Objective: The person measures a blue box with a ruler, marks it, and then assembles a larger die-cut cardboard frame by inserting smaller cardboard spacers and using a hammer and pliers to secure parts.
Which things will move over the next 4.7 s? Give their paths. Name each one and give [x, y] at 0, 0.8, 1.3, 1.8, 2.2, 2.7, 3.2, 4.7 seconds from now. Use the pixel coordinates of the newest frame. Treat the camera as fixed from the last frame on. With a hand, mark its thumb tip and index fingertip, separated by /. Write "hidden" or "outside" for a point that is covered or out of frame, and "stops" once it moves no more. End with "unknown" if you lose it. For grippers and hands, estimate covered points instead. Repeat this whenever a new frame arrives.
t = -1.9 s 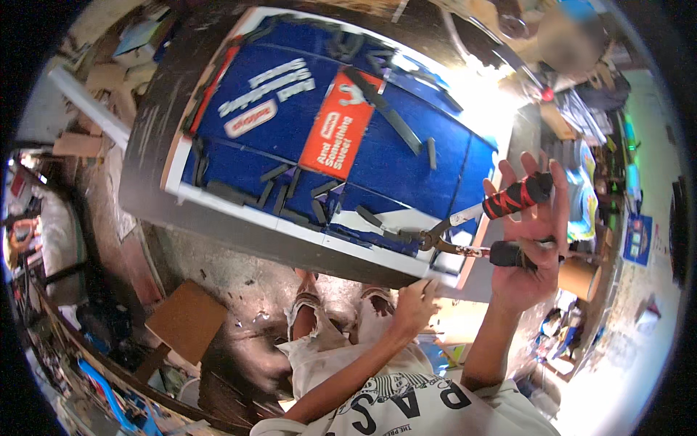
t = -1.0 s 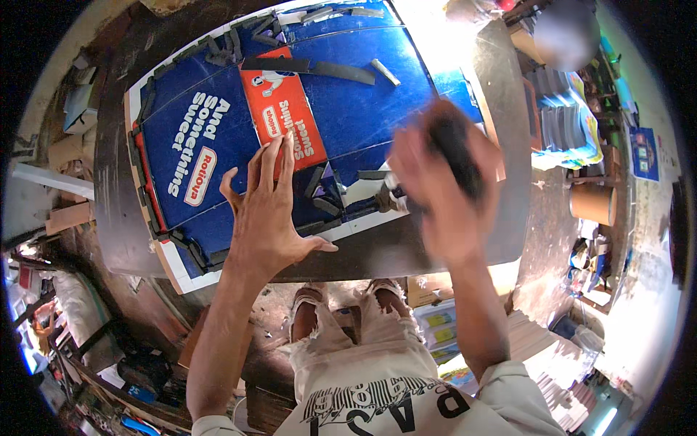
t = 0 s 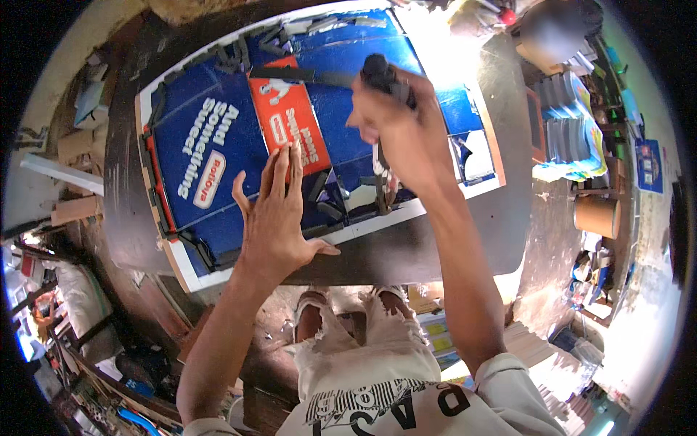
large pincers with red and black taped handles: [383, 136] [453, 132] [457, 160] [489, 196] [600, 172] [503, 89] [505, 151] [505, 151]
long black foam strip: [311, 76] [311, 76] [311, 76] [311, 76] [311, 76] [335, 93] [329, 98] [232, 124]
left hand: [334, 250]/[293, 146] [334, 252]/[290, 147] [337, 247]/[291, 145] [337, 250]/[288, 146] [334, 258]/[289, 148] [337, 111]/[328, 73] [329, 115]/[325, 93] [428, 191]/[424, 166]
right hand: [358, 118]/[369, 99] [432, 123]/[432, 100] [436, 169]/[447, 127] [479, 209]/[502, 192] [642, 199]/[648, 170] [553, 97]/[550, 44] [480, 94]/[506, 80] [495, 205]/[501, 190]

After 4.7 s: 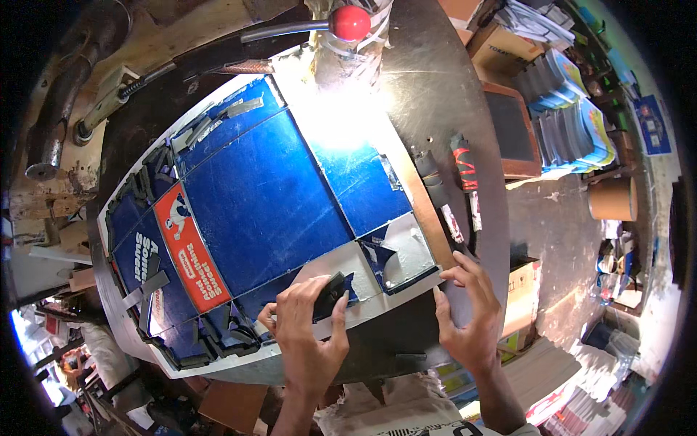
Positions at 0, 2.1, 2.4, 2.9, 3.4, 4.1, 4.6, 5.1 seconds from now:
small pliers with black and yellow handles: hidden hidden hidden hidden hidden hidden [45, 293] [85, 191]
left hand: [341, 303]/[327, 280] [366, 375]/[339, 367] [366, 375]/[338, 363] [356, 376]/[325, 364] [357, 381]/[313, 367] outside outside outside
right hand: [444, 294]/[451, 275] [418, 380]/[423, 360] [386, 383]/[390, 347] [408, 397]/[404, 381] [449, 369]/[457, 352] [323, 316]/[310, 314] [127, 379]/[125, 373] [109, 190]/[109, 176]

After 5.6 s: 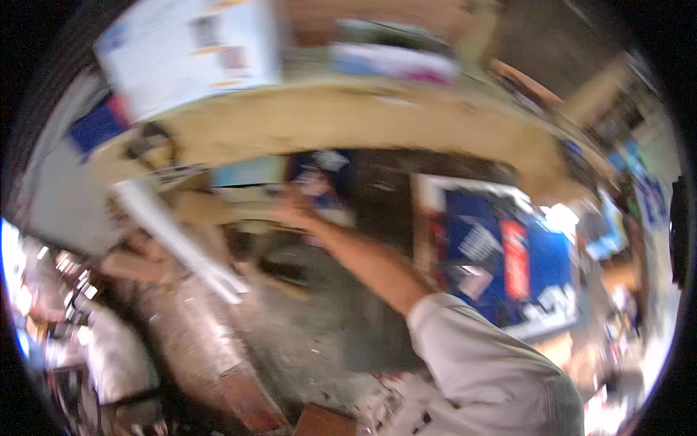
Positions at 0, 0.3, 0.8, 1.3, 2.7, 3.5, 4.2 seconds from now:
small pliers with black and yellow handles: [285, 196] [471, 342] [629, 305] [609, 283] [592, 296] [599, 287] [607, 279]
left hand: outside outside [532, 368]/[522, 364] [570, 328]/[571, 300] [566, 327]/[568, 299] [566, 327]/[570, 294] [558, 361]/[555, 345]
right hand: [270, 209]/[282, 197] [419, 333]/[415, 335] [594, 326]/[587, 314] [605, 301]/[609, 285] [608, 296]/[606, 296] [599, 297]/[602, 283] [583, 315]/[578, 300]

